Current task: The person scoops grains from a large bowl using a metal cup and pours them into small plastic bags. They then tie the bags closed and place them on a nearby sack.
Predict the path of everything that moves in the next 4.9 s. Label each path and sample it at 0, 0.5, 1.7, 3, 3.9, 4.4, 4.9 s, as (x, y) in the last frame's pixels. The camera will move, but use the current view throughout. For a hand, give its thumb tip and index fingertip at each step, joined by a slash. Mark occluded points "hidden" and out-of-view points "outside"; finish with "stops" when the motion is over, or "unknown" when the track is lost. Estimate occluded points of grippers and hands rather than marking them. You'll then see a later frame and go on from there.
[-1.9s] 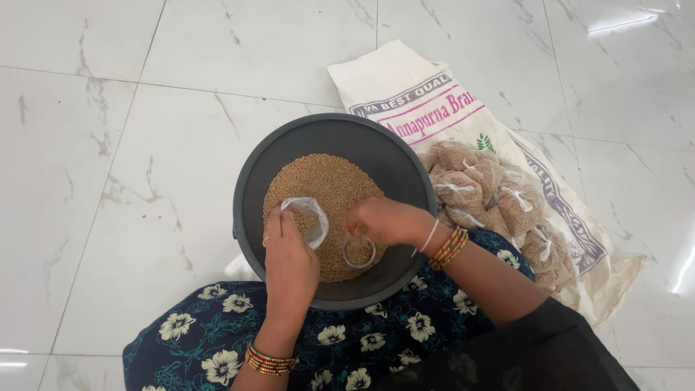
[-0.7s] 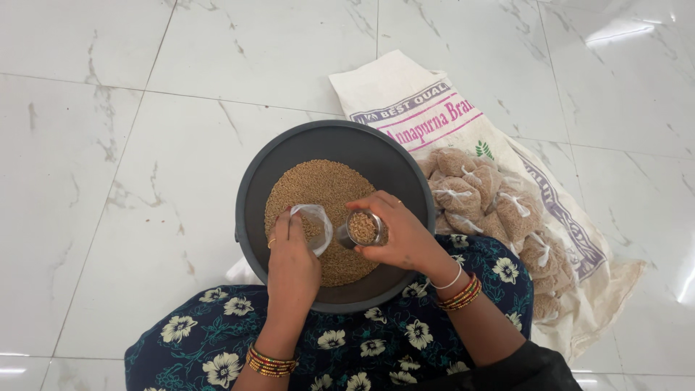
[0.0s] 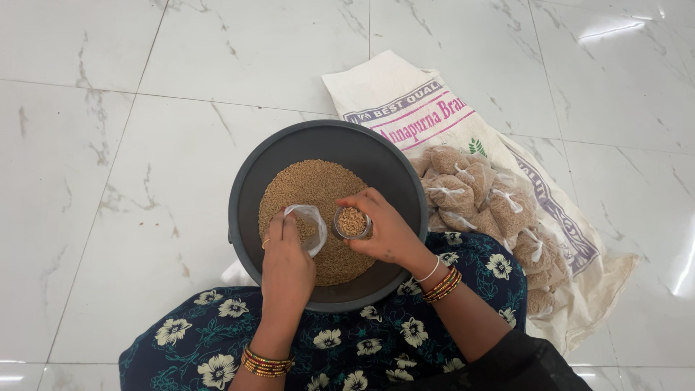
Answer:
small metal cup: (351, 222) (351, 224) (353, 226) (328, 222) (347, 230) (355, 234) (361, 234)
small clear plastic bag: (305, 229) (305, 230) (304, 231) (321, 235) (327, 232) (342, 231) (344, 229)
left hand: (294, 248)/(290, 214) (295, 247)/(289, 215) (295, 249)/(288, 215) (318, 250)/(320, 211) (312, 246)/(315, 207) (322, 249)/(325, 247) (332, 257)/(326, 256)
right hand: (351, 242)/(340, 204) (350, 245)/(337, 207) (349, 251)/(335, 212) (340, 240)/(318, 224) (354, 247)/(325, 232) (358, 224)/(353, 219) (359, 225)/(355, 222)

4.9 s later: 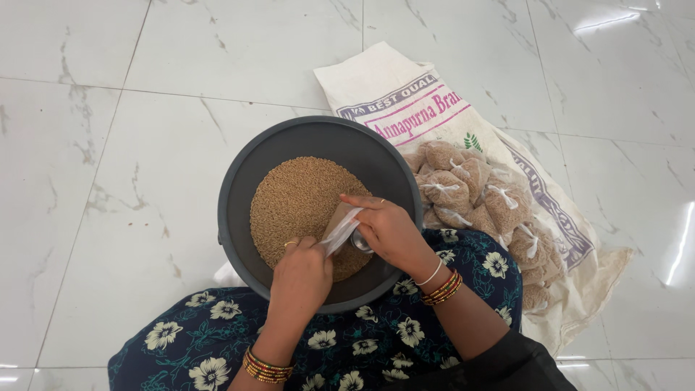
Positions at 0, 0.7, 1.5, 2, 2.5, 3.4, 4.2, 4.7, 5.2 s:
small clear plastic bag: (341, 229) (335, 247) (345, 246) (331, 246) (324, 240) (334, 263) (325, 262) (337, 256) (333, 252)
left hand: (328, 258)/(323, 256) (323, 243)/(312, 250) (311, 243)/(317, 219) (297, 246)/(308, 237) (297, 241)/(304, 224) (322, 240)/(320, 232) (313, 236)/(318, 232) (321, 250)/(316, 232) (321, 247)/(322, 229)
right hand: (357, 225)/(352, 222) (361, 241)/(362, 246) (356, 217)/(359, 213) (357, 246)/(338, 220) (350, 223)/(350, 233) (331, 259)/(343, 256) (327, 251)/(324, 239) (327, 243)/(326, 247) (339, 236)/(328, 243)

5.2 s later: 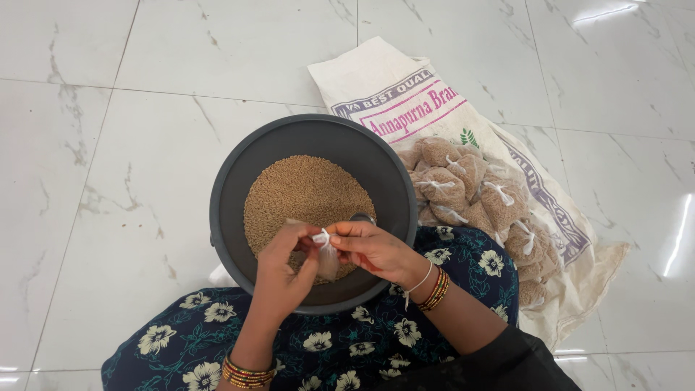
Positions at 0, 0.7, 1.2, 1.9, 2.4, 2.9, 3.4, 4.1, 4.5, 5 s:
small clear plastic bag: (326, 255) (306, 243) (306, 237) (350, 220) (478, 184) (478, 190) (472, 187) stops
small clear plastic bag: hidden hidden hidden hidden hidden hidden hidden (311, 238) (338, 214) (320, 213)
left hand: (314, 250)/(315, 231) (284, 232)/(284, 231) (284, 230)/(289, 228) (297, 244)/(303, 231) (238, 310)/(219, 310) (323, 293)/(314, 261) (289, 309)/(286, 303) (290, 227)/(290, 220) (323, 236)/(317, 232) (284, 218)/(279, 220)
right hand: (333, 238)/(322, 245) (328, 239)/(324, 240) (331, 230)/(327, 235) (354, 225)/(347, 210) (485, 179)/(492, 175) (470, 195)/(491, 181) (410, 229)/(416, 209) (333, 224)/(309, 222) (355, 198)/(353, 191) (350, 205)/(354, 180)

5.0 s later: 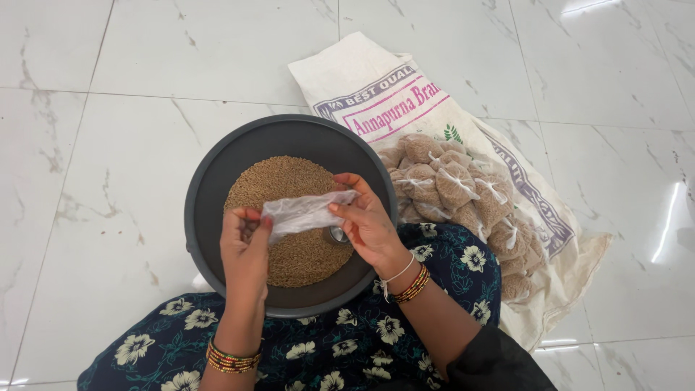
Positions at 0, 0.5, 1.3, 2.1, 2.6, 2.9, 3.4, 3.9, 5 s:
small metal cup: (338, 234) hidden hidden hidden hidden hidden hidden (336, 231) (316, 232)
small clear plastic bag: (304, 213) (292, 233) (309, 213) (288, 227) (313, 232) (326, 229) (297, 225) (271, 217) (278, 221)
left hand: (267, 219)/(262, 221) (241, 226)/(246, 224) (322, 241)/(312, 237) (258, 222)/(250, 207) (310, 241)/(296, 217) (300, 244)/(305, 244) (280, 241)/(278, 207) (252, 242)/(248, 201) (260, 242)/(258, 206)
right hand: (333, 204)/(337, 179) (322, 238)/(314, 219) (318, 220)/(316, 205) (307, 235)/(303, 226) (331, 224)/(329, 201) (335, 211)/(338, 194) (320, 234)/(300, 222) (348, 236)/(329, 222) (324, 236)/(325, 230)

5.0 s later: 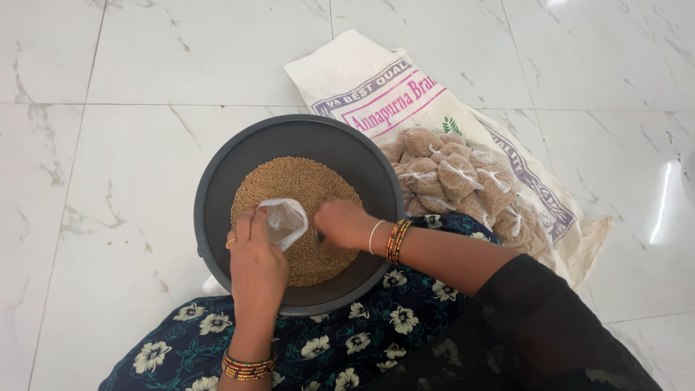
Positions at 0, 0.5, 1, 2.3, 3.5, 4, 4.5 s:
small metal cup: (320, 231) (310, 234) (297, 238) (329, 206) (308, 227) (326, 207) (326, 230)
small clear plastic bag: (283, 223) (281, 221) (264, 213) (283, 221) (299, 232) (287, 221) (296, 225)
left hand: (266, 244)/(263, 208) (267, 245)/(260, 207) (258, 242)/(237, 204) (269, 243)/(262, 208) (287, 256)/(298, 210) (272, 242)/(270, 199) (278, 245)/(284, 199)
right hand: (329, 235)/(329, 229) (289, 244)/(288, 240) (314, 257)/(320, 246) (328, 230)/(341, 217) (313, 254)/(302, 242) (323, 232)/(339, 213) (320, 244)/(308, 218)

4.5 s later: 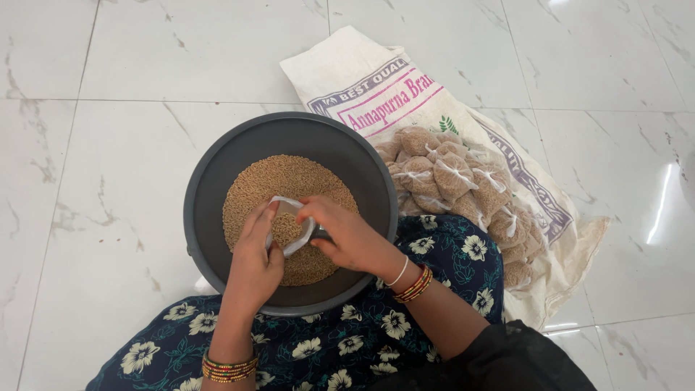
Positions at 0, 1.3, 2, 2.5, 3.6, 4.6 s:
small metal cup: (319, 231) (326, 232) (316, 218) hidden (321, 213) (344, 201)
small clear plastic bag: (289, 226) (293, 231) (274, 231) (269, 232) (272, 228) (278, 230)
left hand: (271, 247)/(277, 200) (267, 241)/(274, 238) (250, 237)/(257, 220) (246, 237)/(252, 219) (248, 233)/(252, 215) (261, 228)/(263, 213)
right hand: (313, 246)/(302, 219) (310, 241)/(304, 226) (324, 238)/(328, 222) (299, 260)/(302, 256) (322, 240)/(336, 227) (337, 227)/(350, 187)

